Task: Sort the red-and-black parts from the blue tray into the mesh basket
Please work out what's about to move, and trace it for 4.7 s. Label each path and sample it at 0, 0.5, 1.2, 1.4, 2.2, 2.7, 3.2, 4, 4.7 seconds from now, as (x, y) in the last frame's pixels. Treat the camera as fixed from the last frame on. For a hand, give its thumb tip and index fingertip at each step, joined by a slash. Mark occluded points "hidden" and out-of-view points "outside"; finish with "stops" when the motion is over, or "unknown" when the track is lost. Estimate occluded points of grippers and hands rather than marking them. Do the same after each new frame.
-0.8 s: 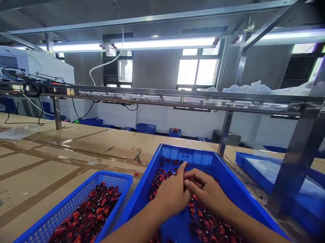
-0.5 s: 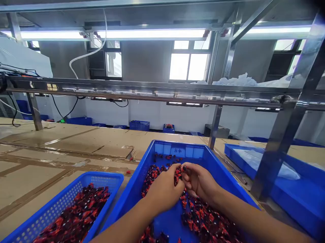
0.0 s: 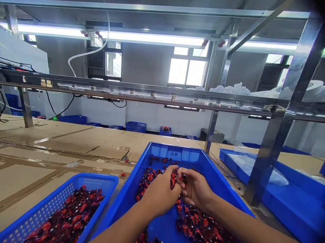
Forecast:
small red-and-black parts: (183, 178) (180, 178) (175, 178) (183, 175) (187, 179) (186, 179) (181, 180) (191, 180) hidden
left hand: (176, 183)/(177, 167) (175, 190)/(177, 164) (178, 185)/(175, 181) (179, 187)/(175, 176) (182, 192)/(179, 181) (180, 186)/(182, 179) (181, 183)/(183, 177) (173, 182)/(178, 168) (175, 187)/(177, 166)
right hand: (183, 171)/(180, 176) (173, 186)/(174, 187) (180, 181)/(175, 175) (182, 175)/(178, 171) (183, 170)/(183, 177) (183, 174)/(185, 180) (179, 175)/(180, 181) (186, 171)/(187, 177) (176, 180)/(174, 181)

